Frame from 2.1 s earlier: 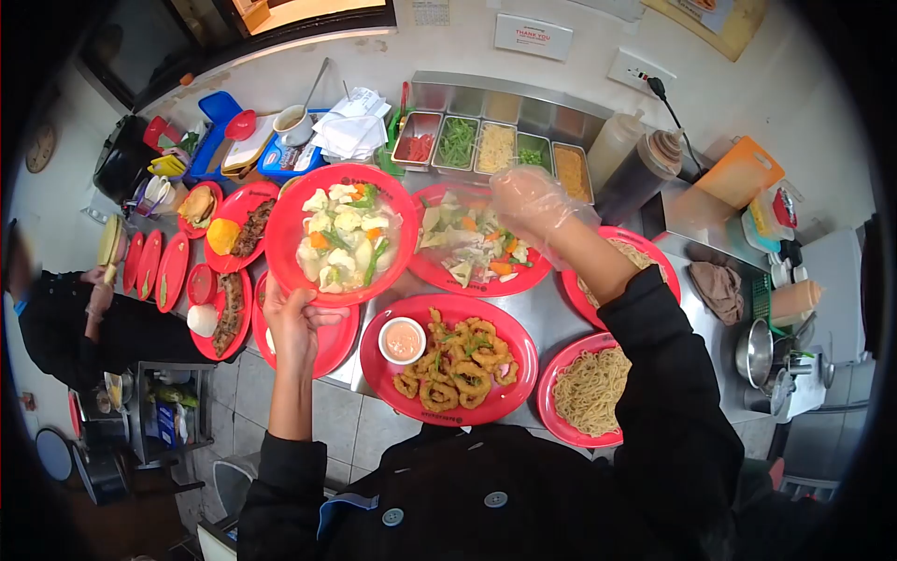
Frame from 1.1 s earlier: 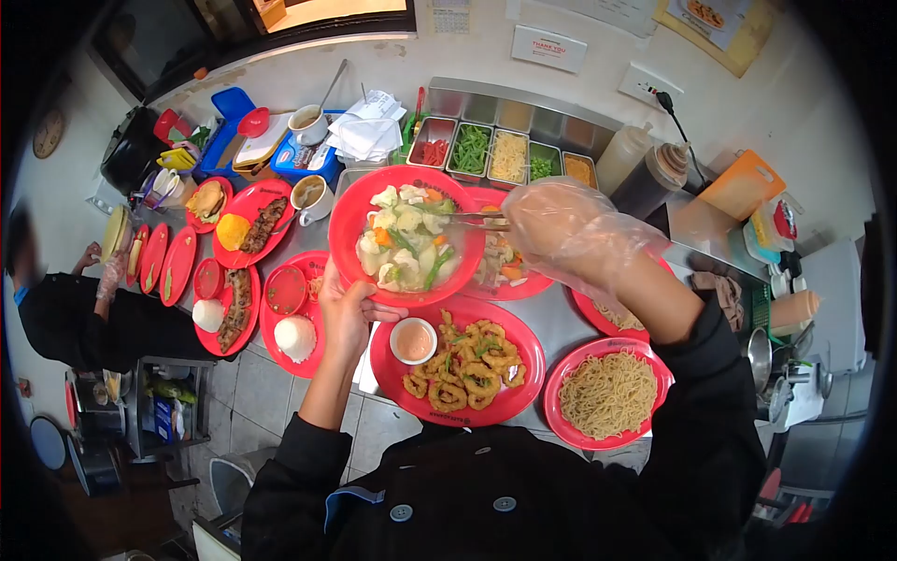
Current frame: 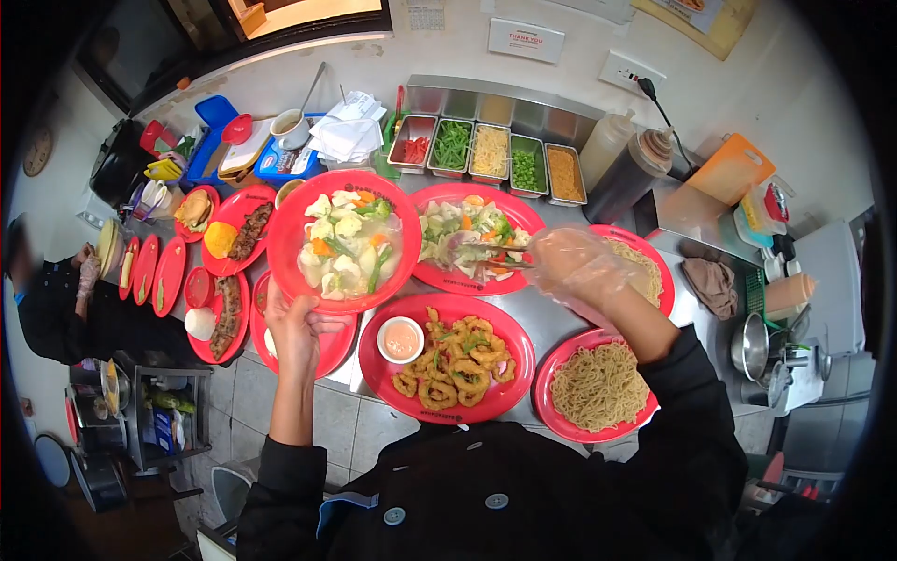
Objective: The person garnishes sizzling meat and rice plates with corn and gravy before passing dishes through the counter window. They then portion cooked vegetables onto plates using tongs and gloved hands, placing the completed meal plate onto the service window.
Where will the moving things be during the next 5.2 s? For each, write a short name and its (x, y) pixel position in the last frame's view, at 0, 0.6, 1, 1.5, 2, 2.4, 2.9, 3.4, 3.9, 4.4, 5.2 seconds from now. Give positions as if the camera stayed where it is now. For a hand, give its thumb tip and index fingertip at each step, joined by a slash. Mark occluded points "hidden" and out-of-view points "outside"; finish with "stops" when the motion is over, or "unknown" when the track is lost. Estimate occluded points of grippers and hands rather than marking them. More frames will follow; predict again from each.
round red bowl: (343, 241) (421, 230) (441, 222) (396, 233) (392, 232) (399, 219) (392, 224) (361, 217) (531, 332) outside outside
metal tongs: (493, 255) (511, 235) (509, 233) (529, 249) (536, 226) (503, 224) (485, 215) (488, 219) (642, 371) outside outside
left hand: (312, 298)/(295, 258) (384, 275)/(364, 227) (401, 263)/(380, 207) (363, 279)/(339, 232) (356, 277)/(331, 226) (364, 259)/(339, 205) (355, 262)/(337, 218) (320, 264)/(316, 232) (444, 370)/(444, 299) outside outside
right hand: (537, 271)/(553, 264) (551, 259)/(576, 247) (558, 249)/(568, 236) (574, 266)/(590, 259) (567, 253)/(588, 244) (537, 250)/(554, 241) (533, 233)/(539, 225) (517, 249)/(533, 240) (618, 435)/(614, 418) outside outside

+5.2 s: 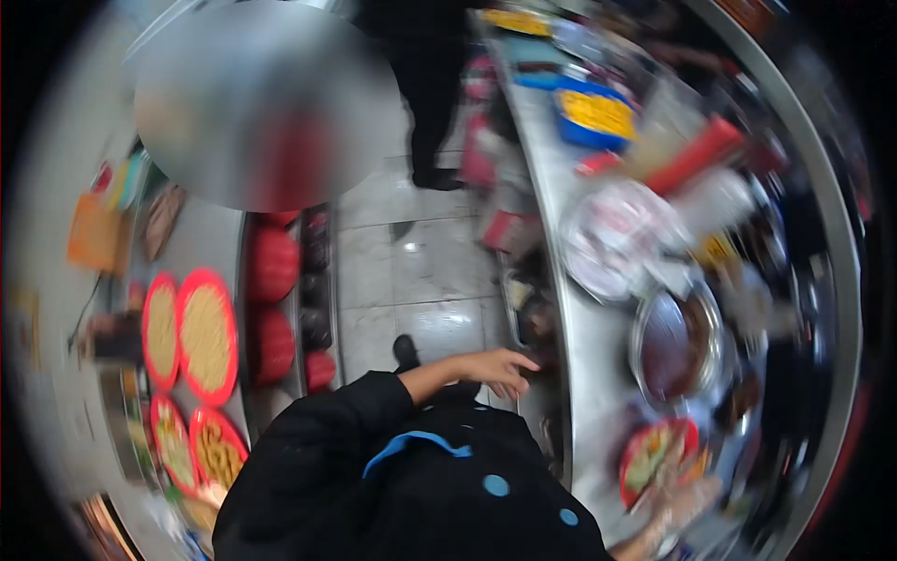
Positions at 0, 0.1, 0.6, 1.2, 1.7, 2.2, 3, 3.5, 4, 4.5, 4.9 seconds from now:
round red bowl: (657, 461) (657, 461) (657, 461) (657, 461) (657, 461) (657, 461) (657, 461) (657, 461) (665, 466) (492, 524) (157, 293)
metal tongs: (664, 480) (659, 475) (659, 475) (659, 475) (659, 475) (659, 475) (659, 475) (659, 475) (666, 474) (402, 551) (120, 265)
red oval plate: hidden hidden hidden hidden (272, 181) (252, 167) (198, 229) stops
brown cloth: (161, 220) (161, 220) (161, 220) (170, 217) (296, 198) (265, 193) (154, 221) hidden hidden hidden (160, 220)
left hand: (518, 381)/(530, 370) (429, 307)/(436, 306) (275, 198)/(273, 204) (281, 193)/(274, 204) (304, 202)/(288, 211) (285, 184)/(256, 195) (229, 216)/(223, 242) (514, 387)/(529, 393) (634, 458)/(642, 454) (522, 462)/(521, 479) (197, 327)/(181, 372)
right hand: (675, 444)/(697, 444) (691, 383)/(716, 376) (249, 141)/(237, 134) (166, 224)/(162, 219) (291, 191)/(270, 186) (265, 189)/(248, 172) (141, 242)/(131, 244) (358, 445)/(362, 468) (634, 496)/(633, 507) (392, 498)/(380, 531) (149, 241)/(144, 248)

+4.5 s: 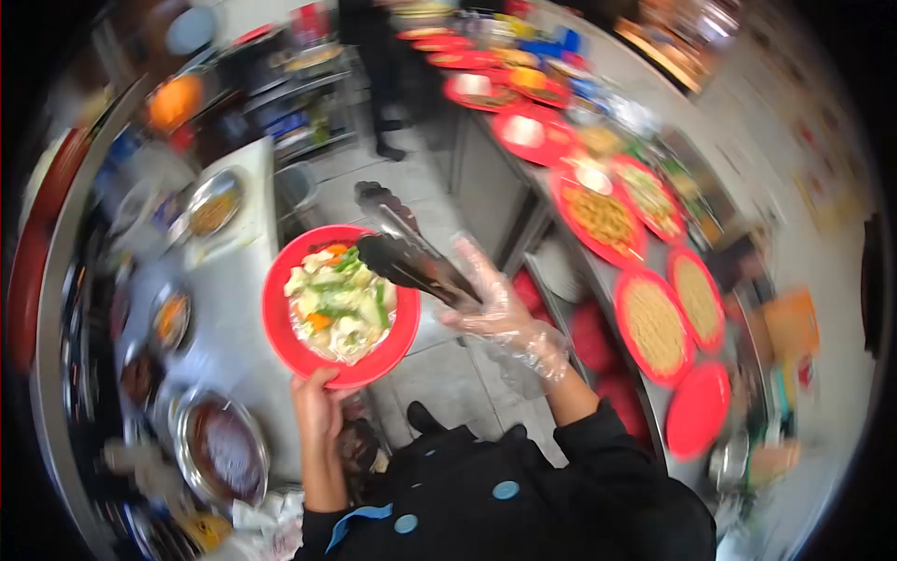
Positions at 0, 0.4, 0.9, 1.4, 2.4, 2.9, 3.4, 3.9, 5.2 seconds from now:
round red bowl: (341, 306) (738, 383) (754, 403) (750, 399) (744, 387) (751, 381) (763, 405) (755, 391) (756, 362)
metal tongs: (413, 255) (763, 368) (723, 421) (735, 419) (735, 431) (737, 451) (748, 413) (739, 416) (719, 433)
left hand: (334, 367)/(329, 343) (664, 365)/(668, 312) (715, 374)/(730, 347) (730, 352)/(735, 338) (714, 342)/(719, 330) (719, 339)/(722, 320) (732, 364)/(737, 347) (725, 351)/(728, 339) (726, 324)/(729, 303)
right hand: (439, 315)/(440, 265) (735, 401)/(739, 386) (713, 447)/(736, 427) (724, 453)/(739, 441) (720, 463)/(724, 466) (721, 483)/(721, 481) (730, 437)/(760, 413) (730, 441)/(733, 438) (713, 454)/(716, 455)

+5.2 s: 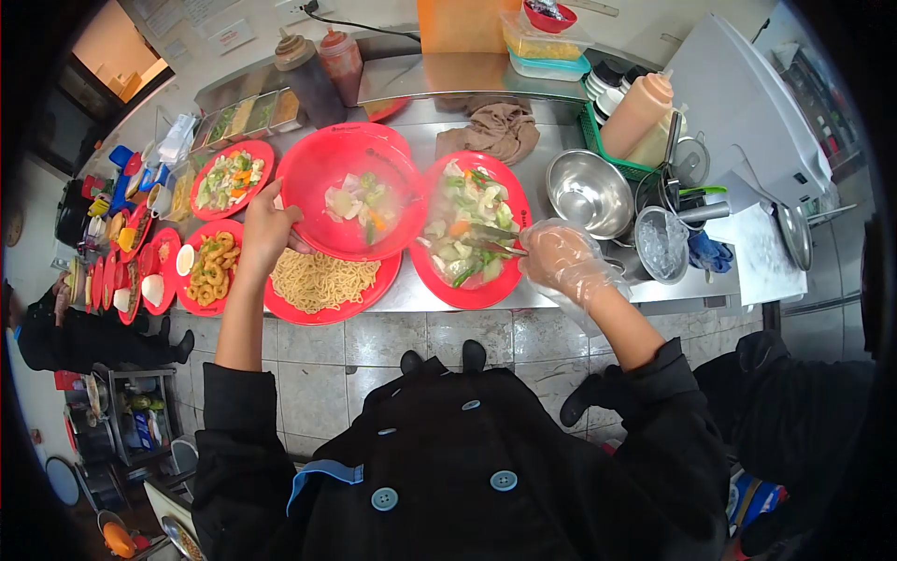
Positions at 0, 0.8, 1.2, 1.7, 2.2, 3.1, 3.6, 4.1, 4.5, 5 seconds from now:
round red bowl: (352, 192) (395, 187) (403, 181) (367, 180) (393, 178) (147, 214) (148, 209) (255, 178) (355, 172) (365, 166)
metal tongs: (493, 240) (445, 198) (459, 182) (503, 184) (438, 179) (184, 174) (204, 162) (311, 178) (458, 200) (500, 233)
left hand: (300, 212)/(294, 178) (340, 196)/(342, 161) (350, 184)/(351, 153) (317, 189)/(313, 160) (335, 193)/(337, 165) (134, 230)/(135, 214) (132, 230)/(134, 210) (232, 181)/(245, 147) (317, 168)/(324, 137) (320, 163)/(328, 132)
right hand: (525, 256)/(536, 246) (478, 214)/(492, 199) (495, 194)/(495, 191) (535, 202)/(535, 194) (478, 194)/(490, 178) (197, 168)/(202, 164) (214, 171)/(228, 156) (349, 187)/(356, 175) (491, 218)/(497, 216) (520, 258)/(533, 250)

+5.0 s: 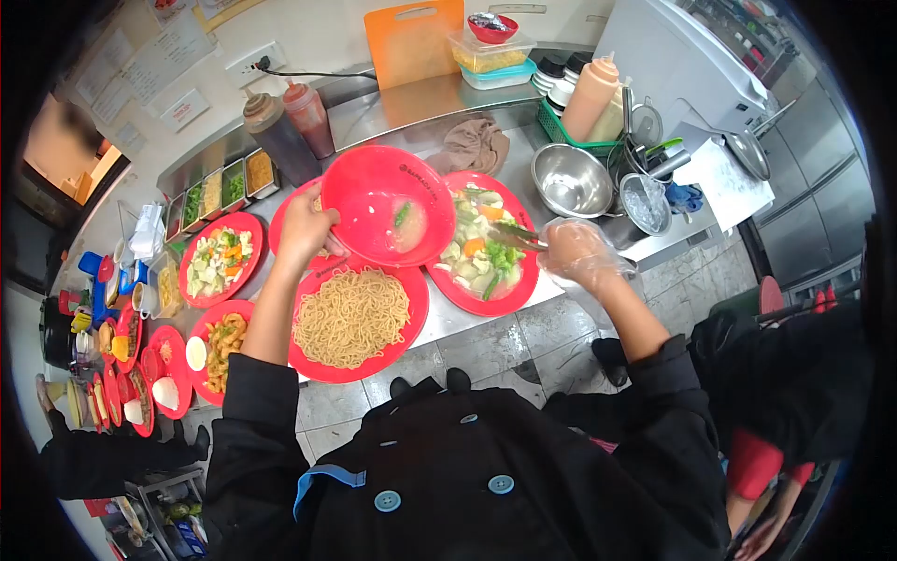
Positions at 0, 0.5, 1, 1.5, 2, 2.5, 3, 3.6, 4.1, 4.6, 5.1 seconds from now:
round red bowl: (388, 206) (421, 216) (379, 220) (306, 324) outside outside outside stops
metal tongs: (520, 237) (448, 209) (497, 203) (487, 197) (232, 497) outside outside outside outside outside hidden
left hand: (335, 215)/(329, 183) (365, 220)/(366, 185) (327, 241)/(321, 210) (288, 384)/(259, 360) outside outside outside outside outside outside outside
right hand: (545, 253)/(552, 243) (496, 213)/(493, 199) (533, 201)/(529, 196) (505, 218)/(513, 198) (214, 500)/(226, 494) outside outside outside outside outside outside

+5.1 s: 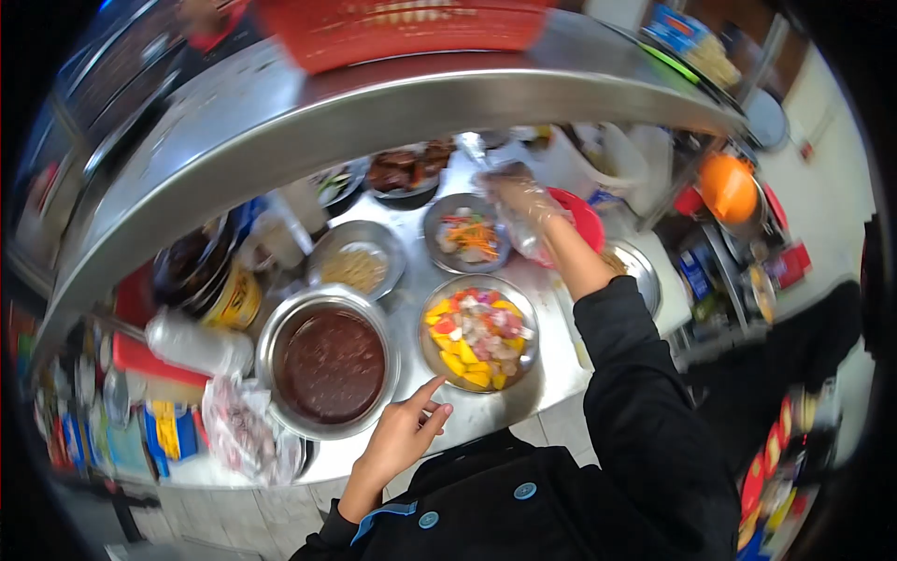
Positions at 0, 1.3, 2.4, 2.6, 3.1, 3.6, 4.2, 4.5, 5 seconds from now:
metal tongs: (476, 154) outside outside outside outside hidden hidden hidden hidden
left hand: (451, 414)/(444, 384) outside/(667, 557) (679, 548)/(688, 539) (700, 551)/(709, 542) outside unknown
right hand: (477, 181)/(491, 194) outside outside unknown

